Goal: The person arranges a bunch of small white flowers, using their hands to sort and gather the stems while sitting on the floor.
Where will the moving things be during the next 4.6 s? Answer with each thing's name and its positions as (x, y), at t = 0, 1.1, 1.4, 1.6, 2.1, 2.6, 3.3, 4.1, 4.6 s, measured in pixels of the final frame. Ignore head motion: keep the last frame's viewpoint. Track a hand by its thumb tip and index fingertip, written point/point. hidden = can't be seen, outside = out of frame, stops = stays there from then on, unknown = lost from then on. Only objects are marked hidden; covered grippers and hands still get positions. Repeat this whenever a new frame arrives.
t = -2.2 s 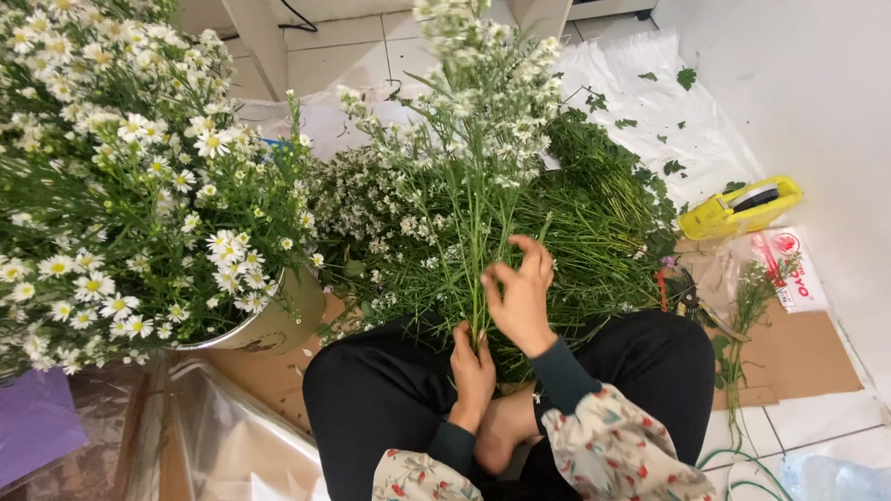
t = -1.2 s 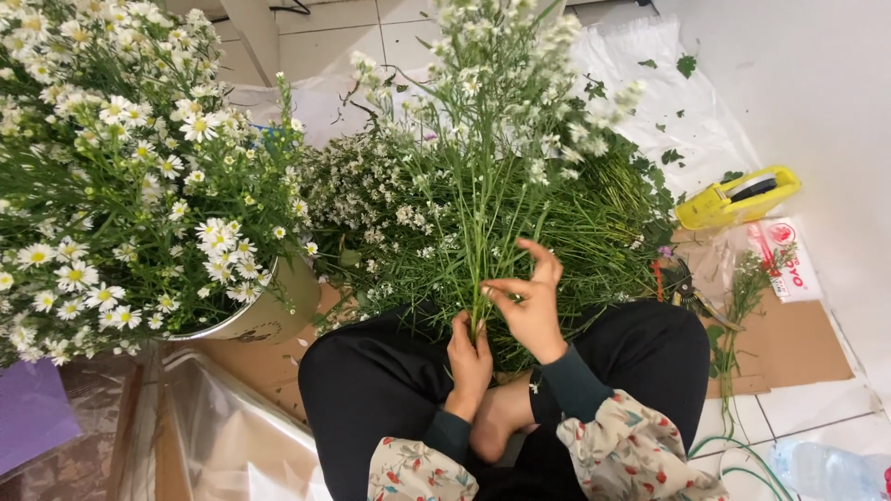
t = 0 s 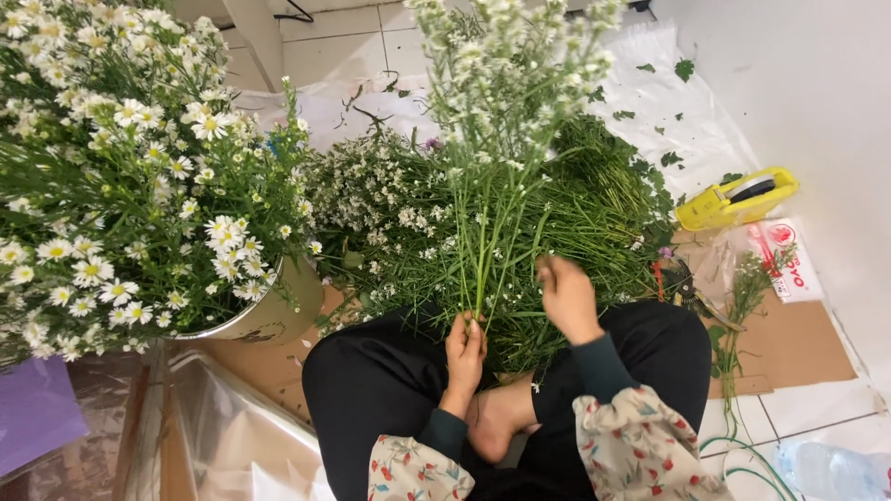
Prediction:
bunch of small white flowers: (494, 156) (480, 155) (473, 157) (475, 156) (480, 154) (478, 153) (467, 151) (458, 157) (473, 146)
left hand: (471, 322)/(484, 320) (485, 323)/(478, 321) (487, 323)/(477, 321) (490, 323)/(481, 321) (492, 325)/(484, 325) (488, 325)/(480, 326) (488, 322)/(478, 324) (481, 320)/(475, 321) (473, 322)/(473, 326)
right hand: (543, 271)/(539, 271) (559, 218)/(547, 221) (565, 219)/(552, 220) (576, 206)/(567, 219) (574, 191)/(566, 195) (509, 205)/(518, 175) (486, 258)/(486, 256) (458, 269)/(460, 263) (511, 197)/(510, 165)

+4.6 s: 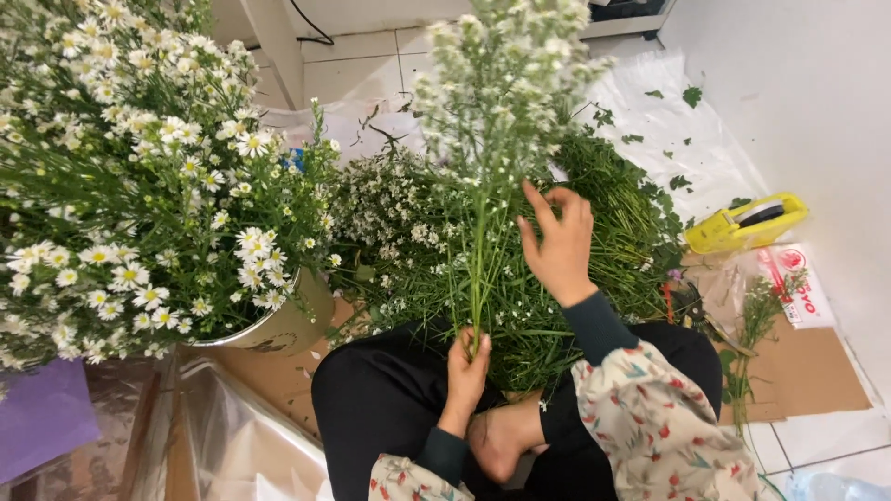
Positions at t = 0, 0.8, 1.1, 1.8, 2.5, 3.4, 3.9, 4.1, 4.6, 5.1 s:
bunch of small white flowers: (487, 164) (498, 170) (505, 164) (499, 168) (453, 177) (482, 174) stops
left hand: (484, 337)/(484, 341) (474, 338)/(500, 344) (477, 340)/(501, 346) (477, 342)/(500, 347) (482, 337)/(475, 341) (490, 341)/(485, 347) stops
right hand: (525, 214)/(525, 183) (528, 231)/(516, 215) (516, 203)/(520, 178) (513, 215)/(513, 175) (538, 237)/(538, 221) (525, 218)/(517, 231) (521, 220)/(518, 208) (511, 234)/(509, 237) (499, 202)/(504, 174) (494, 244)/(489, 233)

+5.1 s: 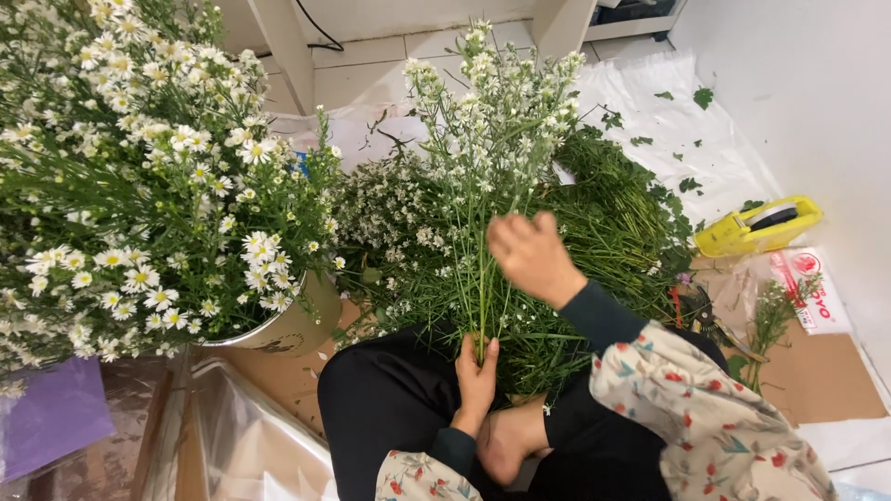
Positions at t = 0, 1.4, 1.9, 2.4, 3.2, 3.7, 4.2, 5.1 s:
right hand: (497, 248)/(492, 237) (511, 230)/(507, 229) (574, 272)/(597, 234) (500, 199)/(500, 202) (479, 183)/(486, 170) (484, 168)/(476, 152) (534, 215)/(527, 221) (534, 108)/(532, 106)

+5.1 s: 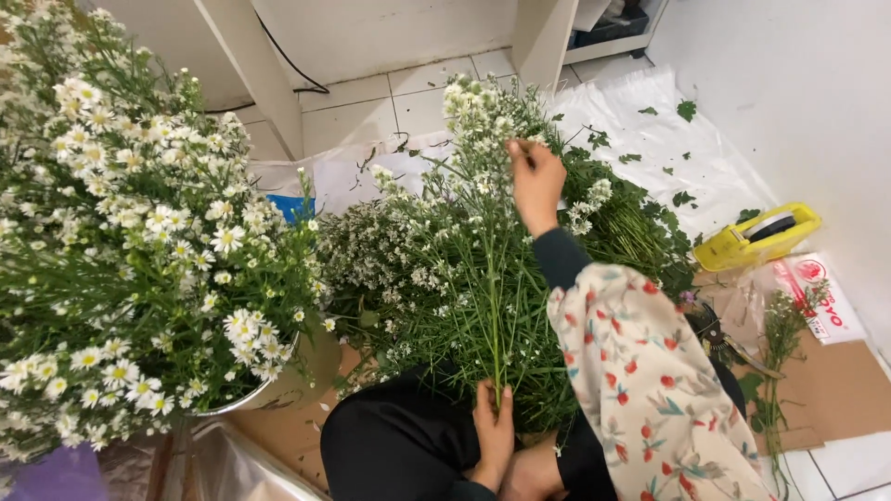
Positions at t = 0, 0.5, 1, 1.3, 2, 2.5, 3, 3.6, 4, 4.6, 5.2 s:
bunch of small white flowers: (487, 225) (492, 222) (495, 222) (496, 214) (497, 227) (511, 228) (483, 284) (481, 303) (477, 298) (451, 281) (437, 270)
left hand: (507, 389)/(503, 392) (512, 390)/(507, 391) (515, 390)/(505, 391) (513, 387)/(503, 389) (515, 389)/(507, 392) (508, 390)/(501, 392) (403, 463)/(403, 459) (401, 489)/(398, 485) (408, 482)/(407, 482) (429, 463)/(418, 481) (434, 457)/(435, 481)
right hand: (513, 146)/(511, 143) (508, 194)/(509, 167) (539, 200)/(534, 193) (547, 241)/(548, 223) (495, 179)/(503, 165) (531, 179)/(523, 197) (535, 309)/(533, 286) (511, 263)/(521, 229) (506, 274)/(501, 285) (572, 305)/(560, 298) (485, 330)/(472, 318)

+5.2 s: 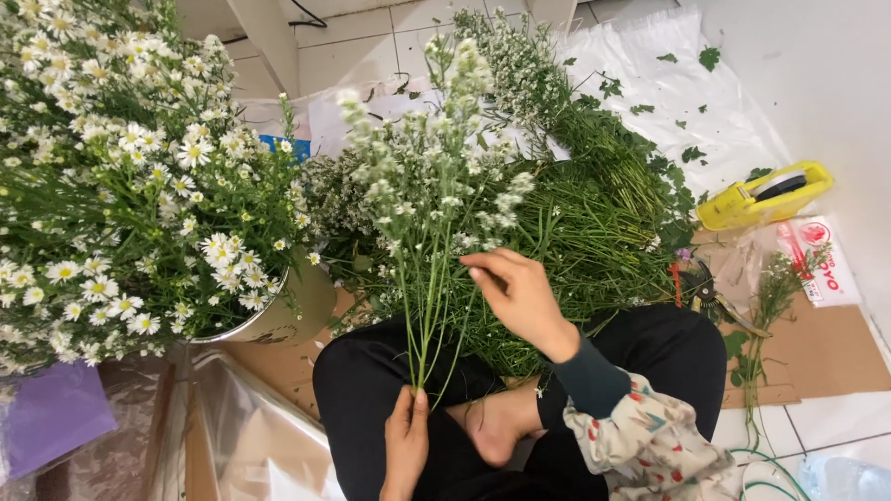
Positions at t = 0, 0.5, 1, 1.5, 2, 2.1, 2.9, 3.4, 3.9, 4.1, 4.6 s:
bunch of small white flowers: (432, 216) (458, 197) (487, 177) (489, 180) (490, 175) (490, 177) (495, 184) (491, 186) (490, 188) (501, 198) (507, 203)
left hand: (421, 393)/(421, 415) (451, 382)/(449, 401) (478, 357)/(479, 366) (484, 357)/(487, 365) (481, 357)/(483, 368) (482, 357)/(483, 368) (484, 359)/(487, 366) (483, 360)/(485, 369) (481, 366)/(483, 374) (486, 368)/(487, 375) (490, 369)/(492, 377)
right hand: (474, 272)/(461, 260) (444, 272)/(445, 281) (520, 219)/(535, 199) (499, 210)/(508, 216) (488, 230)/(482, 199) (509, 219)/(494, 195) (500, 225)/(496, 208) (499, 269)/(500, 274) (497, 176)/(501, 137) (526, 141)/(539, 101) (535, 115)/(540, 119)

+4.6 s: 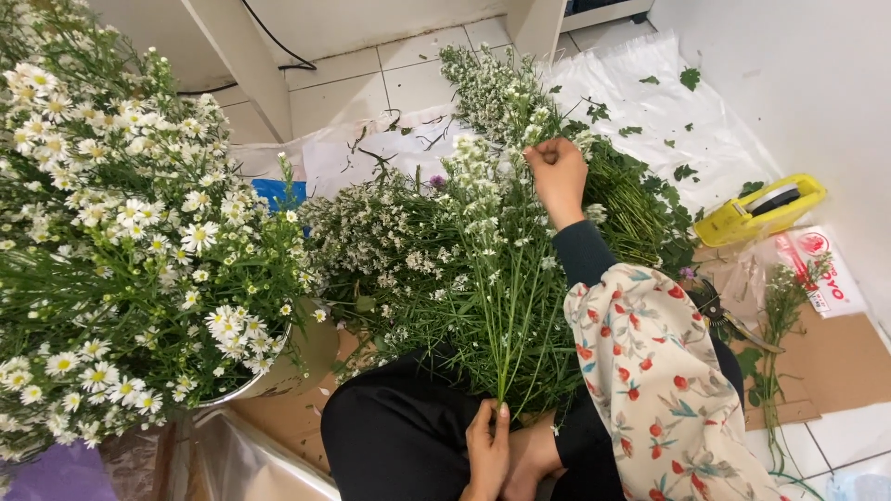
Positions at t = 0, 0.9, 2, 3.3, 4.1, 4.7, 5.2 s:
bunch of small white flowers: (508, 237) (486, 236) (483, 237) (471, 238) (484, 216) (477, 220) (496, 235)
left hand: (503, 407)/(506, 414) (488, 401)/(492, 421) (485, 401)/(491, 422) (483, 399)/(488, 414) (501, 391)/(500, 391) (505, 369)/(519, 374) (497, 377)/(508, 384)
right hand: (529, 150)/(535, 153) (562, 249)/(554, 249) (509, 274)/(499, 284) (573, 269)/(575, 230) (547, 366)/(532, 352) (695, 332)/(721, 293) (739, 353)/(782, 303)

